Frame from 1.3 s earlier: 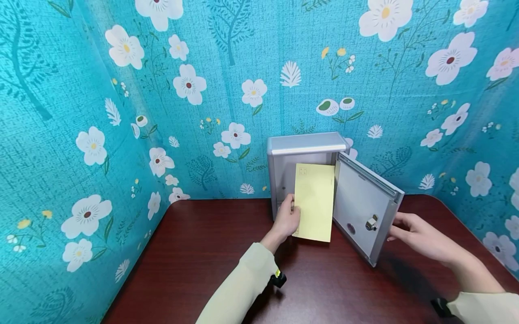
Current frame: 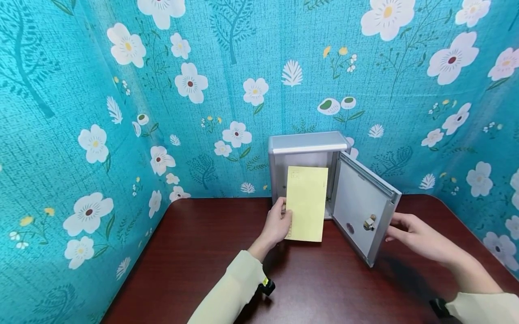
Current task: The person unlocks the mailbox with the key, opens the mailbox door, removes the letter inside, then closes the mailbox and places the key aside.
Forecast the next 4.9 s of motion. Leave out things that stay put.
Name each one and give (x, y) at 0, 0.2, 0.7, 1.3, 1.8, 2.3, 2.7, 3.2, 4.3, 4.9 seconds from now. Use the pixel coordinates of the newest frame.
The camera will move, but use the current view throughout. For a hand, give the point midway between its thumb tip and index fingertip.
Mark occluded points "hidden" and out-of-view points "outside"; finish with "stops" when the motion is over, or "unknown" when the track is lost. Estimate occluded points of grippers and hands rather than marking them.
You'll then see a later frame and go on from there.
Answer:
yellow envelope: (306, 204) (304, 205) (296, 203) (299, 204) (304, 215) (305, 230) (304, 232) (304, 237) stops
silver mailbox door: (362, 207) (362, 207) (361, 207) (360, 207) (360, 207) (360, 207) (359, 207) (358, 207) (354, 208) (349, 207)
left hand: (297, 207) (294, 207) (286, 206) (287, 210) (293, 222) (299, 234) (300, 241) (302, 249) stops
right hand: (381, 222) (381, 222) (379, 223) (378, 223) (377, 223) (377, 224) (376, 224) (375, 225) (368, 226) (361, 227)

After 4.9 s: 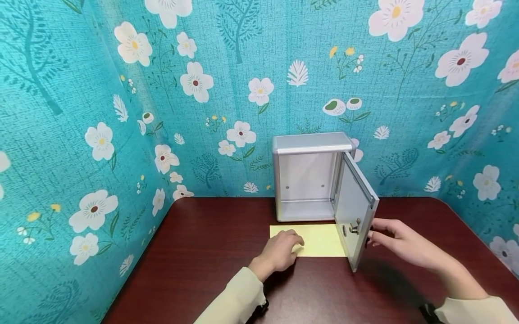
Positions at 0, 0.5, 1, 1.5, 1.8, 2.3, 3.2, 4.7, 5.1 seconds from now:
silver mailbox door: (354, 209) (349, 210) (342, 210) (335, 210) (331, 208) (325, 204) (316, 195) (313, 189) (312, 187)
small black-headed keys: (369, 238) (360, 236) (349, 236) (339, 234) (334, 233) (323, 229) (302, 214) (294, 197) (293, 195)
left hand: (304, 249) (291, 213) (280, 192) (279, 179) stops
right hand: (366, 229) (359, 232) (350, 233) (338, 232) (333, 231) (323, 229) (307, 217) (298, 206) (297, 204)

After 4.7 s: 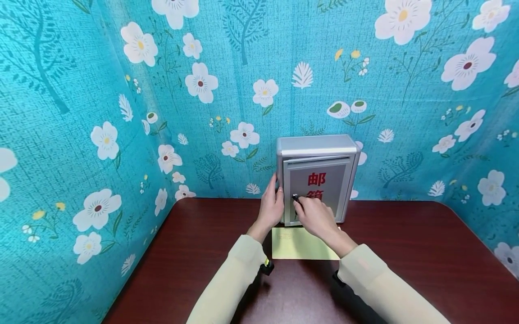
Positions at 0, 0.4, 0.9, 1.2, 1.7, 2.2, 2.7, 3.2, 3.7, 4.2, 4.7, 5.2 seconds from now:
right hand: (301, 208) (301, 206) (299, 203) stops

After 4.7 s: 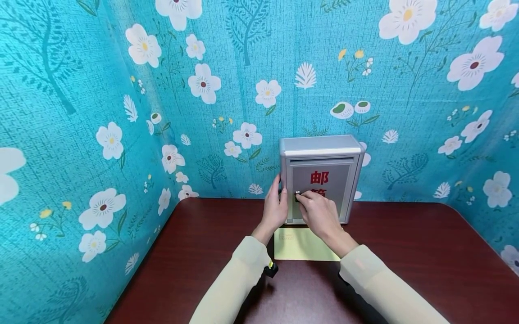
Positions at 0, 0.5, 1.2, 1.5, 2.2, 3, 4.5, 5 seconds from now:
small black-headed keys: (300, 193) (300, 194) (300, 194) (300, 195) (300, 205) (323, 212) (354, 232) (358, 239)
right hand: (301, 200) (302, 200) (302, 201) (302, 202) (304, 209) (327, 215) (357, 234) (363, 244)

